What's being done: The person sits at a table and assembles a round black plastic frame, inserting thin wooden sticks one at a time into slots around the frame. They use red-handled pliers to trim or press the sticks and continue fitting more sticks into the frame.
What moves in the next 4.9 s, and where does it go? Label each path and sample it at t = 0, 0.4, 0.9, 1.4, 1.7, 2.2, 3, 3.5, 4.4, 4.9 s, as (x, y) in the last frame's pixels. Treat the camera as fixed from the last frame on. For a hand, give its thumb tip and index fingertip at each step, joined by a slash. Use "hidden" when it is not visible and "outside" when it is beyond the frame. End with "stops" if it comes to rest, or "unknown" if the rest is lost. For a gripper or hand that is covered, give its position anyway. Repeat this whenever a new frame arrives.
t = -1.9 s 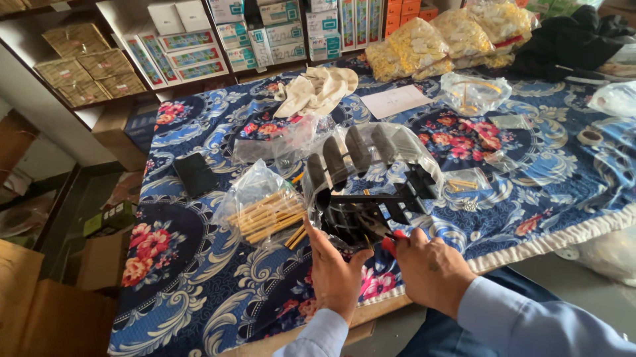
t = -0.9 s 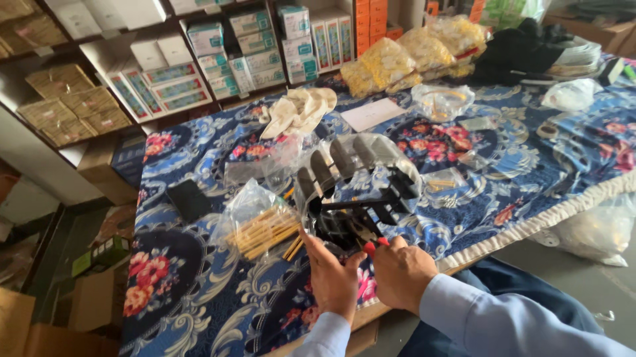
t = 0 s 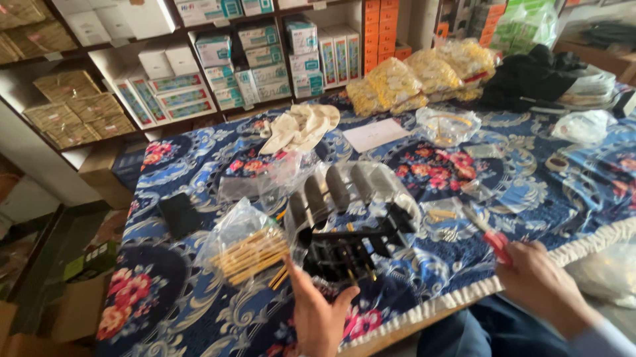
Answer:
round black frame in clear plastic wrap: (350, 220) (348, 221) (375, 213) (368, 208) stops
red-handled pliers: (491, 237) (495, 195) (502, 201) stops
thin golden stick: (281, 279) (281, 279) (281, 279) (281, 279) (281, 279) (281, 279) (295, 263) (308, 326) (374, 289) (373, 300)
left hand: (354, 288)/(283, 260) (319, 267)/(293, 256) (330, 252)/(308, 232) (318, 239)/(300, 216) (320, 235)/(299, 208) (286, 283)/(274, 269) (285, 283)/(279, 280) (289, 343)/(280, 345) (380, 325)/(381, 325) (382, 322)/(385, 319)
right hand: (501, 265)/(501, 255) (494, 211)/(503, 200) (440, 251)/(455, 222) (408, 241)/(413, 211) (410, 247)/(416, 221) (484, 259)/(476, 248) (375, 343)/(369, 336) (359, 345)/(352, 340) (381, 315)/(375, 315) (462, 242)/(462, 237)

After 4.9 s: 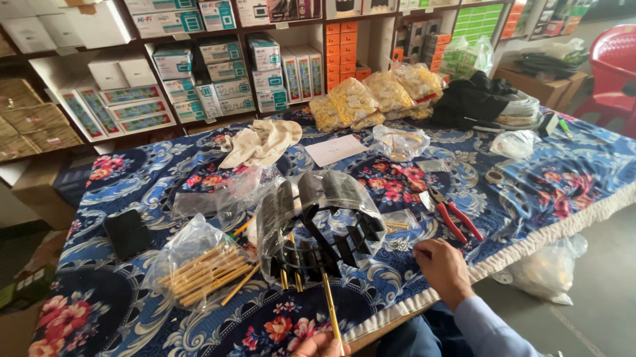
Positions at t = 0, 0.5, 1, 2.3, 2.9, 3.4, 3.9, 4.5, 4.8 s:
thin golden stick: (332, 312) (323, 306) (324, 305) (315, 286) (317, 290) (319, 288) (316, 286) stops
left hand: (342, 334)/(345, 331) (331, 330)/(337, 329) (328, 321)/(334, 320) (325, 296)/(325, 296) (325, 294)/(321, 298) (323, 293)/(318, 292) (321, 286)/(314, 287) stops
right hand: (415, 252)/(416, 246) (407, 254)/(405, 249) (409, 254)/(408, 251) (350, 313)/(352, 311) (346, 304)/(344, 305) (335, 290)/(333, 293) (334, 283)/(331, 286) stops

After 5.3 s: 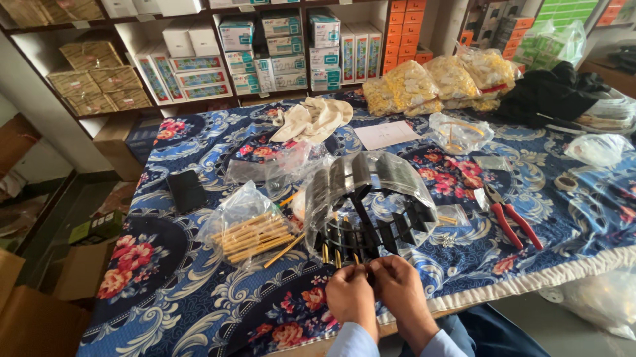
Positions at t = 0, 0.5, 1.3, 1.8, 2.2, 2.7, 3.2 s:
round black frame in clear plastic wrap: (370, 206) (370, 206) (382, 200) (386, 197) stops
left hand: (360, 265)/(357, 268) (363, 264)/(365, 262) (368, 270)/(374, 258) (377, 262)/(381, 258) stops
right hand: (374, 264)/(371, 267) (379, 255)/(379, 255) (367, 243)/(368, 238) (372, 236)/(370, 222) (376, 238)/(371, 223) (372, 238)/(370, 223) (376, 244)/(369, 229)

